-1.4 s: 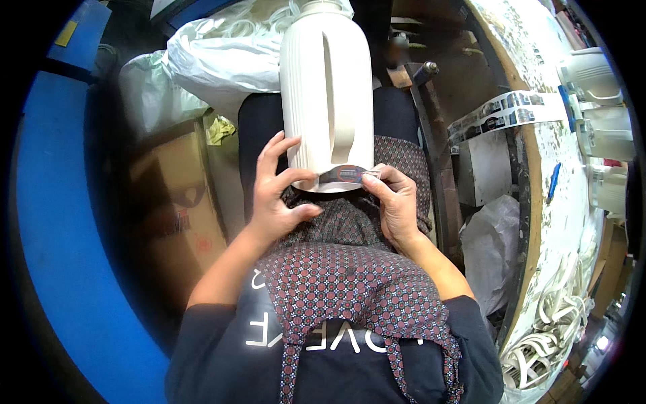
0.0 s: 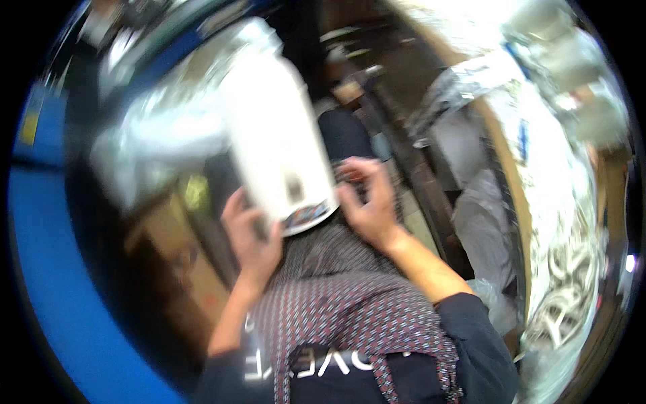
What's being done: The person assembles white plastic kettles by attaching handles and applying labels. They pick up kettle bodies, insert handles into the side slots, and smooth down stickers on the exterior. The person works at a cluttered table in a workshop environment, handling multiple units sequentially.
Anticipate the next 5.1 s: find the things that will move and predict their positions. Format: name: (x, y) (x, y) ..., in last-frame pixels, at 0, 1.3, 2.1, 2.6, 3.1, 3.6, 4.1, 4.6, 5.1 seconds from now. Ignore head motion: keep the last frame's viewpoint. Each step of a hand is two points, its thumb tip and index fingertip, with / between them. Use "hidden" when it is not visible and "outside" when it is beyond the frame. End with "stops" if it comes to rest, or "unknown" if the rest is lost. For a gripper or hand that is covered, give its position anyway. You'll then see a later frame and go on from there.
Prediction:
white plastic kettle body: (278, 136) (277, 207) (272, 189) (284, 177) (281, 177) (298, 187) (337, 190) (323, 188) (218, 177)
translucent gasket ring: hidden hidden hidden (228, 62) (330, 112) (381, 152) (347, 188) hidden hidden
metal trimming blade: hidden hidden (351, 177) (334, 98) (328, 75) hidden hidden hidden hidden
left hand: (275, 219)/(260, 210) (225, 117)/(193, 76) (312, 193)/(258, 125) (314, 190)/(297, 187) (302, 196)/(285, 192) (331, 230)/(291, 193) (365, 218)/(282, 115) (353, 228)/(339, 189) (112, 133)/(142, 116)
right hand: (341, 189)/(347, 165) (190, 186)/(206, 146) (309, 184)/(321, 160) (222, 65)/(237, 55) (327, 92)/(332, 112) (378, 165)/(385, 162) (363, 211)/(347, 199) (375, 220)/(363, 215) (363, 200)/(357, 162)

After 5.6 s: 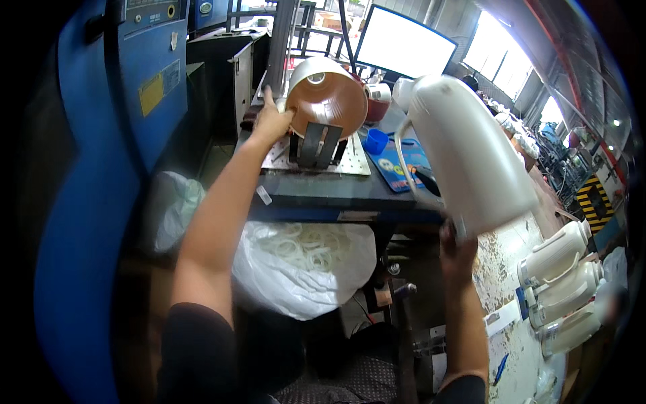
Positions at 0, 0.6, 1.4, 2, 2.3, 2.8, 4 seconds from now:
white plastic kettle body: (466, 151) (326, 101) stops
white plastic kettle body: (326, 99) (179, 169) (334, 301) (324, 339) (331, 345) (333, 353) (336, 354)
chrome-banded kettle base: hidden hidden hidden hidden outside hidden (407, 368)
left hand: (288, 105)/(272, 86) (162, 252)/(172, 228) (244, 283)/(257, 264) (278, 256)/(292, 254) (296, 260)/(305, 257) (298, 271)/(306, 269) (211, 302)/(233, 297)
right hand: (464, 219)/(459, 213) (347, 124)/(355, 108) (376, 352)/(390, 321) outside outside outside (379, 396)/(427, 362)

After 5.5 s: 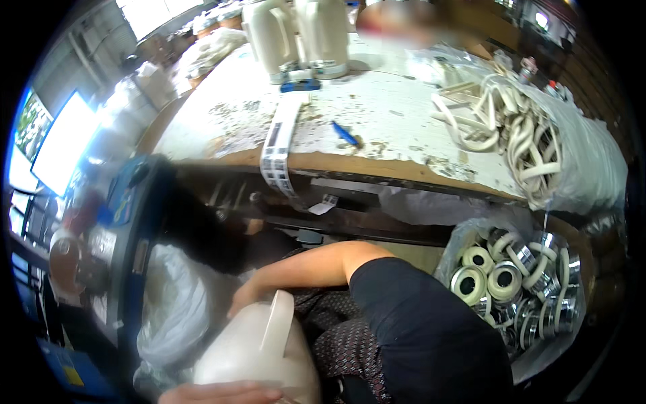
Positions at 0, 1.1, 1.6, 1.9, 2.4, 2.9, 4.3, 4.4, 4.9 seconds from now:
white plastic kettle body: (260, 359) (220, 328) (221, 342) (211, 343) (181, 381) (180, 359) (397, 28) (374, 30) (332, 26)
chrome-banded kettle base: hidden hidden hidden hidden hidden hidden (395, 78) (372, 71) (335, 63)
white U-shaped handle: hidden (316, 241) (177, 266) (180, 284) (191, 300) (196, 285) hidden hidden hidden
left hand: outside (227, 333)/(215, 350) (249, 361)/(224, 369) (277, 381)/(231, 369) (212, 336)/(209, 324) (213, 331)/(220, 322) (274, 291)/(273, 288) (278, 298)/(275, 295) (285, 305)/(280, 302)
right hand: (237, 314)/(239, 309) (344, 279)/(348, 288) (224, 277)/(222, 280) (230, 301)/(226, 297) (223, 278)/(214, 265) (231, 348)/(230, 339) (397, 38)/(411, 37) (383, 47)/(404, 32) (283, 131)/(288, 122)

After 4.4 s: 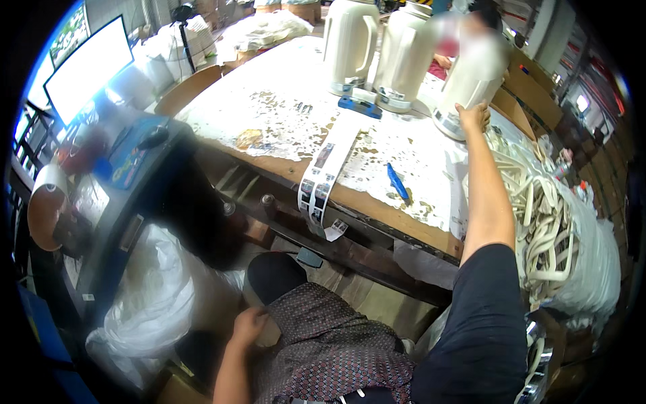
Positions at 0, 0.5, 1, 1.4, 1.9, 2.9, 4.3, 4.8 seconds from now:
white plastic kettle body: (469, 86) (449, 70) (449, 70) (449, 70) (449, 70) hidden hidden hidden
oval sticker label: hidden (341, 143) (275, 266) (235, 310) (243, 320) (238, 300) (250, 300) (252, 296)
chrome-banded kettle base: (450, 124) (431, 107) (431, 107) (431, 107) (431, 107) hidden hidden hidden
left hand: (271, 313)/(268, 308) (275, 320)/(270, 314) (263, 312)/(253, 296) (237, 313)/(243, 312) (241, 320)/(241, 319) (213, 303)/(213, 296) (284, 319)/(278, 305) (280, 321)/(271, 308)
right hand: (466, 103)/(491, 97) (338, 146)/(346, 138) (282, 276)/(278, 270) (243, 314)/(236, 286) (241, 312)/(235, 295) (252, 293)/(251, 291) (265, 295)/(263, 293) (266, 292)/(264, 289)

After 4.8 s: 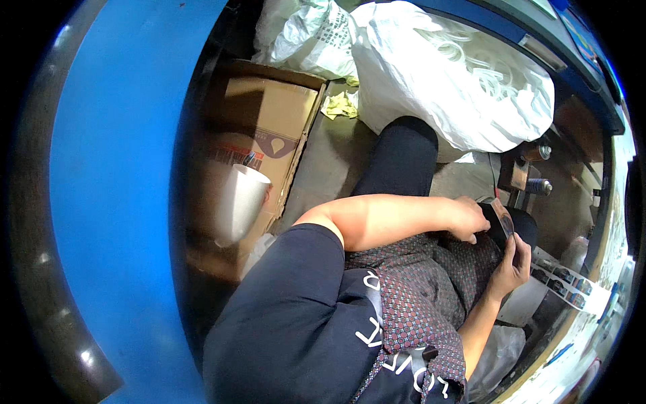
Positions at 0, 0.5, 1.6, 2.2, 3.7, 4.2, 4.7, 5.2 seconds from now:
white plastic kettle body: (238, 204) (238, 204) (494, 190) (499, 196) (503, 311) (480, 285) (508, 308) (489, 234)
oval sticker label: (503, 218) (502, 214) (486, 280) (460, 257) hidden hidden hidden hidden
left hand: (472, 245)/(480, 229) (287, 180)/(283, 163) (418, 239)/(459, 214) (450, 251)/(440, 250) (550, 251)/(587, 120) (532, 199)/(553, 133) (554, 207)/(596, 168) (473, 244)/(498, 169)
right hand: (513, 239)/(514, 235) (512, 232)/(513, 227) (507, 280)/(509, 274) (470, 262)/(468, 260) (559, 257)/(572, 219) (503, 284)/(509, 264) (553, 371)/(570, 341) unknown

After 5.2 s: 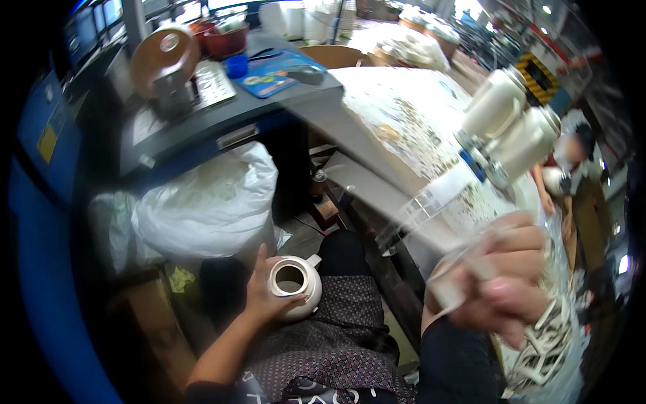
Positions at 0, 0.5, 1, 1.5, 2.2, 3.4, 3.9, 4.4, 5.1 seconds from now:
white plastic kettle body: (165, 61) (165, 61) (165, 61) (165, 61) (165, 61) (165, 61) (95, 117) (108, 198) (274, 283)
white plastic kettle body: (295, 286) (295, 280) (290, 290) (328, 307) (344, 322) (374, 59) (189, 44) (186, 51) (186, 51)
translucent gasket ring: hidden hidden (343, 266) (358, 255) hidden hidden hidden hidden hidden
left hand: (306, 297)/(266, 244) (304, 294)/(286, 287) (287, 307)/(282, 297) (338, 325)/(278, 231) (344, 337)/(335, 282) (159, 66)/(122, 55) (107, 164)/(104, 156) (126, 272)/(119, 263) (171, 235)/(190, 219)
right hand: (493, 273)/(491, 213) (239, 183)/(236, 176) (333, 280)/(343, 274) (350, 298)/(353, 269) (344, 322)/(342, 319) (389, 119)/(388, 112) (224, 42)/(222, 32) (197, 74)/(214, 35) (341, 286)/(332, 269)

